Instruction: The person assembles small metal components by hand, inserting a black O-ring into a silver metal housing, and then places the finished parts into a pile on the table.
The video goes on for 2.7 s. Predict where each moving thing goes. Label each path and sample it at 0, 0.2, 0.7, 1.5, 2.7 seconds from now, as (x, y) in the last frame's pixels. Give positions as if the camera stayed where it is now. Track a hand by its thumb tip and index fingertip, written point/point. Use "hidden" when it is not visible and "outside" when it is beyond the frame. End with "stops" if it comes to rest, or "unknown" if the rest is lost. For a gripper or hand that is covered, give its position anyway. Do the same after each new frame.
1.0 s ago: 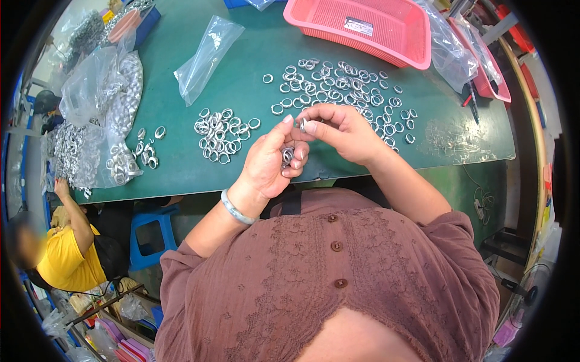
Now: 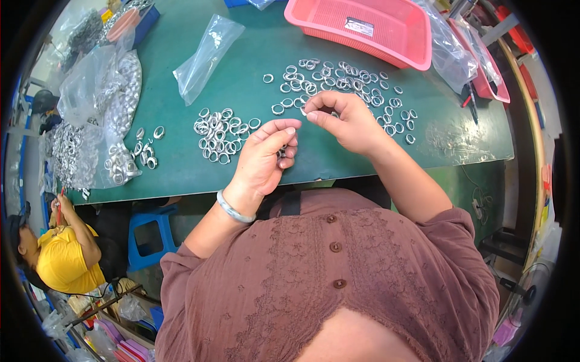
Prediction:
bunch of silver metal rings: (282, 152) (286, 150) (287, 152) (283, 136) (283, 153)
silver metal ring: (305, 110) (306, 118) (306, 121) (306, 127) (299, 119)
left hand: (289, 129)/(297, 125) (295, 123)/(302, 121) (298, 124)/(300, 122) (303, 131)/(298, 125) (289, 117)/(299, 128)
right hand: (313, 117)/(310, 114) (311, 123)/(309, 104) (314, 129)/(306, 117) (314, 134)/(303, 115) (308, 126)/(306, 115)

